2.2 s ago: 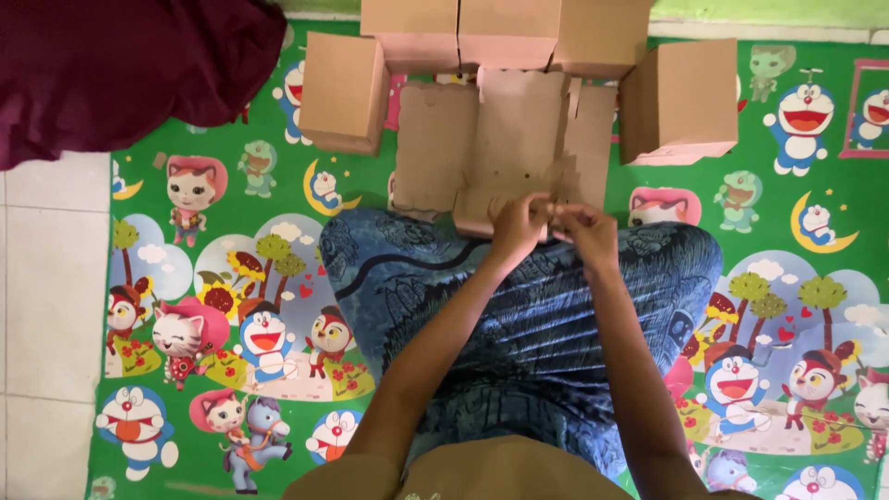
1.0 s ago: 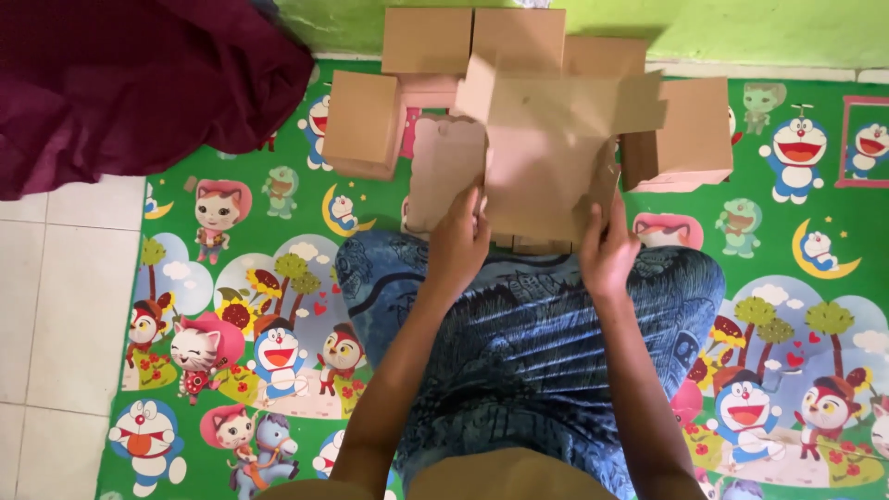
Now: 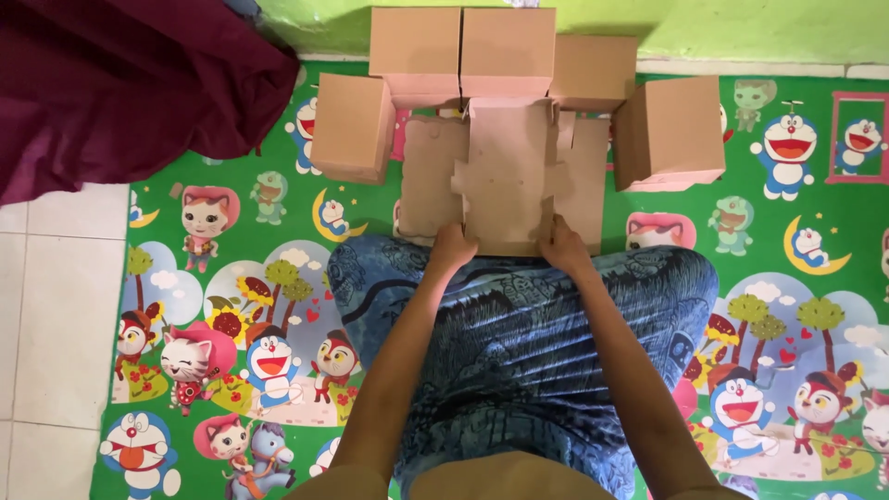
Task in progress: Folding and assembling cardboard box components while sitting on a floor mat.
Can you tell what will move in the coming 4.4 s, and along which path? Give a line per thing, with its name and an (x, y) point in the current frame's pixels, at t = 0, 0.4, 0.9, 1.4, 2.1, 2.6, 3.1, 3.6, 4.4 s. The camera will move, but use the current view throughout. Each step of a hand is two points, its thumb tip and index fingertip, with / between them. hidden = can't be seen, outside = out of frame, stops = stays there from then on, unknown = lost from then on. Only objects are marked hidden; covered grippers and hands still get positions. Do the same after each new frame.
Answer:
brown cardboard box with scalloped lid: (508, 181) (506, 180) (511, 186) (513, 192) (508, 202) (503, 205) (501, 206) (497, 201) (510, 192)
left hand: (466, 238)/(468, 240) (507, 197)/(471, 167) (569, 183)/(541, 159) (540, 227)/(542, 210) (543, 230)/(539, 217) (534, 224)/(533, 214) (531, 219)/(530, 223) (548, 238)/(530, 253) (541, 275)/(533, 252)
right hand: (542, 239)/(556, 216) (541, 221)/(551, 221) (551, 226)/(554, 226) (556, 220)/(555, 225) (553, 228)/(553, 232) (555, 223)/(557, 220) (540, 224)/(544, 220) (542, 205)/(547, 203) (551, 169)/(552, 162)

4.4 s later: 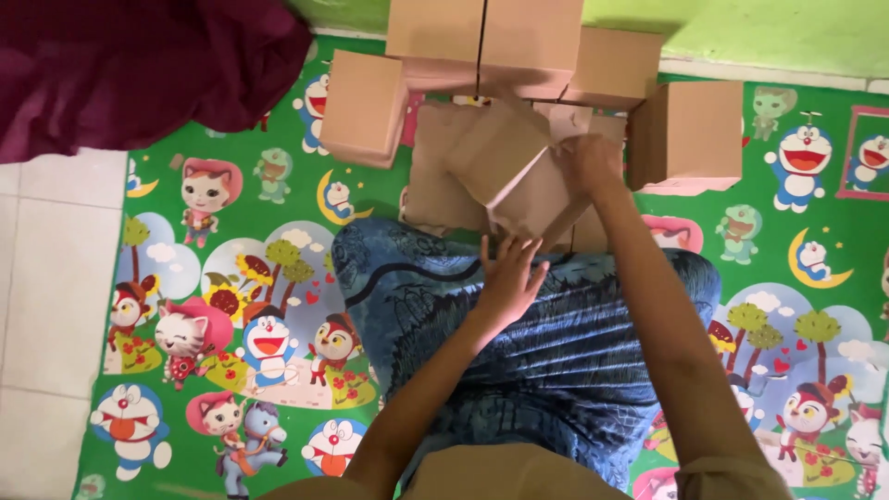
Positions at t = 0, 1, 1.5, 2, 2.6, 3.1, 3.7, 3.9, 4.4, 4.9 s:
brown cardboard box with scalloped lid: (518, 175) (510, 175) (511, 175) (514, 173) (516, 173) (522, 172) (517, 171) (518, 181) (524, 171) (548, 154)
left hand: (547, 263)/(540, 239) (509, 228)/(508, 233) (517, 212)/(518, 210) (521, 206)/(519, 210) (525, 213)/(528, 213) (534, 219)/(542, 216) (517, 214)/(523, 214) (527, 220)/(522, 230) (520, 207)/(520, 211) (510, 189)/(550, 167)
right hand: (563, 153)/(564, 146) (544, 219)/(550, 221) (524, 224)/(527, 227) (531, 220)/(530, 224) (530, 217)/(528, 220) (533, 220)/(534, 212) (542, 227)/(548, 214) (546, 234)/(542, 229) (543, 224)/(543, 217) (521, 212)/(522, 194)

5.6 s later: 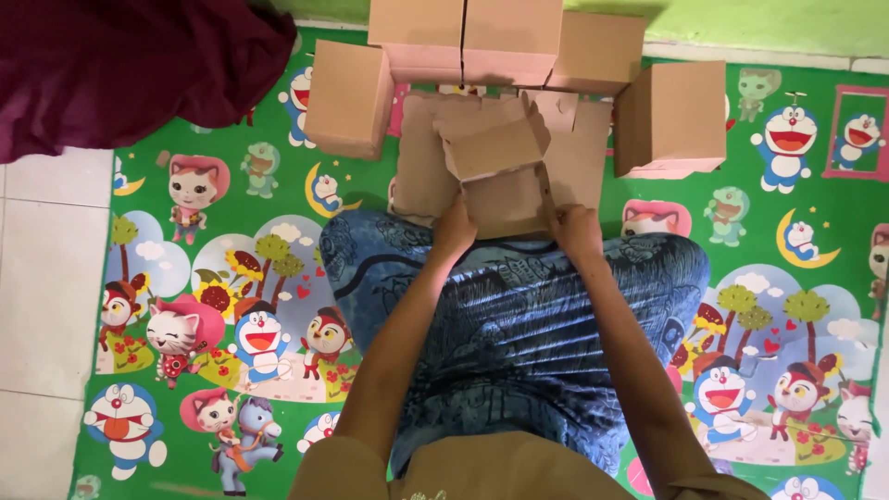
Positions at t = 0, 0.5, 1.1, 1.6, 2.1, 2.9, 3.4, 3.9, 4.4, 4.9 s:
brown cardboard box with scalloped lid: (499, 171) (501, 181) (518, 188) (498, 196) (496, 211) (493, 214) (495, 214) (498, 204) (499, 202) (520, 204)
left hand: (469, 217)/(462, 191) (468, 206)/(462, 194) (480, 212)/(470, 195) (523, 208)/(497, 193) (538, 227)/(530, 221) (540, 230)/(532, 221) (544, 235)/(538, 222) (550, 228)/(543, 229) (546, 228)/(542, 229) (562, 243)/(560, 227)
right hand: (548, 218)/(556, 212) (547, 200)/(550, 202) (586, 158)/(584, 149) (559, 195)/(562, 189) (554, 216)/(552, 212) (537, 223)/(539, 217) (543, 231)/(545, 224) (542, 234)/(560, 225) (538, 237)/(559, 226) (555, 227)/(586, 213)

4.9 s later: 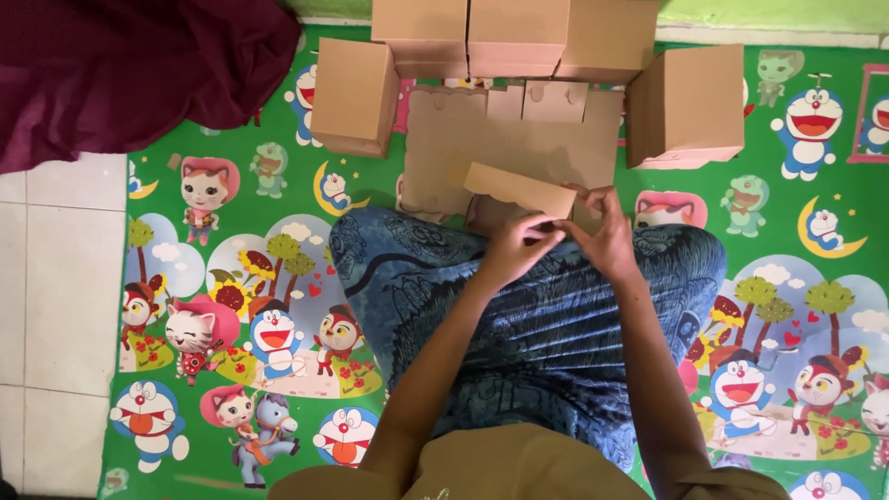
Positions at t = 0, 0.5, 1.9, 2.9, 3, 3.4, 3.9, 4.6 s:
brown cardboard box with scalloped lid: (520, 199) (532, 172) (530, 174) (528, 171) (527, 173) (526, 169) (528, 172) (515, 176)
left hand: (563, 238)/(560, 221) (477, 180)/(484, 156) (510, 237)/(503, 235) (512, 240)/(521, 230) (510, 239)/(519, 229) (512, 241)/(520, 228) (517, 245)/(523, 233) (511, 249)/(517, 241)
right hand: (555, 221)/(588, 206) (546, 185)/(581, 159) (541, 246)/(540, 249) (519, 243)/(522, 238) (519, 244)/(519, 238) (517, 248)/(518, 239) (527, 242)/(526, 235) (530, 238)/(531, 238)

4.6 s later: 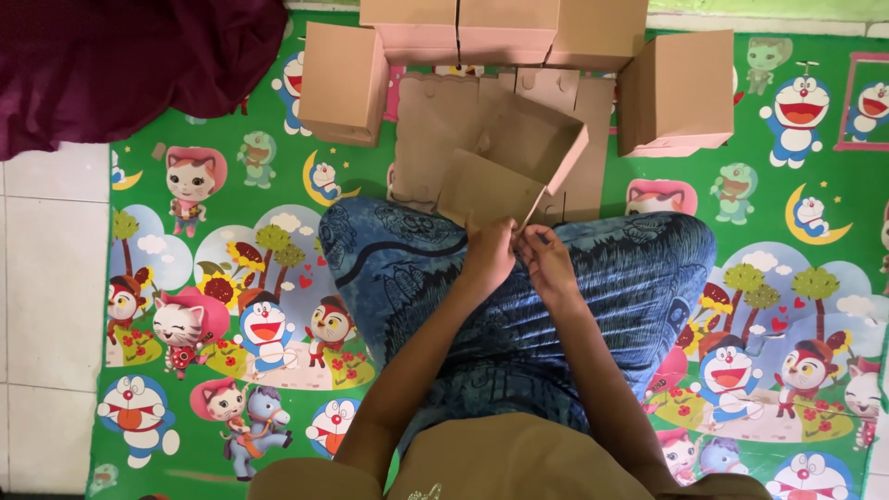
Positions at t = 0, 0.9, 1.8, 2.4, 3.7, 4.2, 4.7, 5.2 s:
brown cardboard box with scalloped lid: (514, 167) (525, 155) (485, 138) (518, 153) (526, 149) (519, 136) (520, 138) (517, 161)
left hand: (510, 240)/(516, 233) (449, 188)/(455, 144) (464, 204)/(438, 136) (476, 184)/(474, 154) (486, 107)/(482, 83) (479, 94)/(503, 71) (480, 112)/(492, 73) (470, 156)/(486, 121)
right hand: (529, 229)/(530, 230) (560, 189)/(571, 183) (547, 172)/(552, 177) (554, 171)/(560, 163) (568, 103)/(573, 60) (578, 95)/(569, 77) (584, 117)/(575, 85) (579, 161)/(571, 132)

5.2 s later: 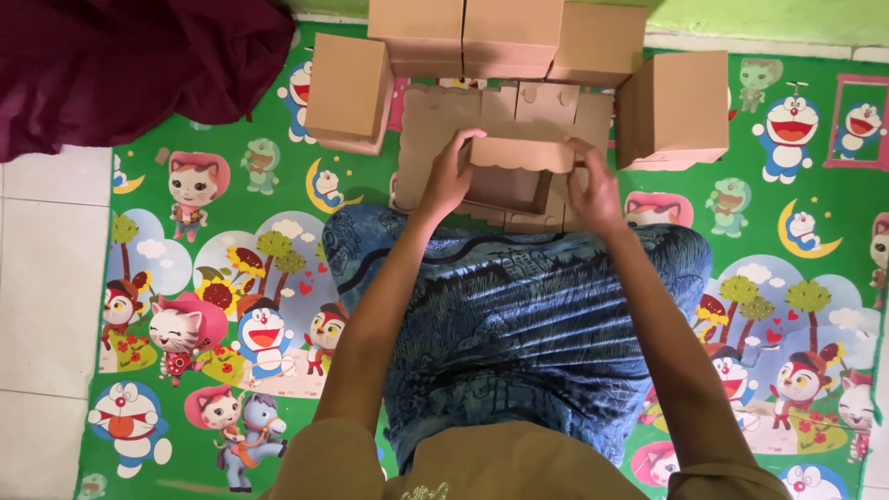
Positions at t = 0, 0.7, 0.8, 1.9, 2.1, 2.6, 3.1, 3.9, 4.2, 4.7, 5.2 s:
brown cardboard box with scalloped lid: (514, 168) (517, 170) (518, 174) (529, 162) (594, 96) (614, 21) stops
flat die-cut cardboard box blank: (493, 121) (493, 121) (493, 121) (493, 121) (493, 121) (493, 121) (493, 121) (493, 121) (493, 121) (496, 76) (461, 40)
left hand: (468, 163)/(484, 130) (468, 172)/(487, 135) (468, 185)/(486, 148) (493, 178)/(479, 164) (509, 159)/(505, 137) (477, 178)/(458, 171) (272, 136)/(271, 131) (354, 144)/(306, 141) (452, 178)/(404, 156) (443, 199)/(391, 171) (436, 203)/(394, 172)
right hand: (573, 170)/(566, 141) (561, 182)/(564, 159) (558, 198)/(557, 169) (554, 188)/(571, 172) (621, 120)/(665, 111) (650, 38)/(659, 31) (710, 99)/(747, 94) (719, 154)/(746, 136) (564, 208)/(592, 191) (579, 214)/(603, 191) (538, 187)/(545, 157)

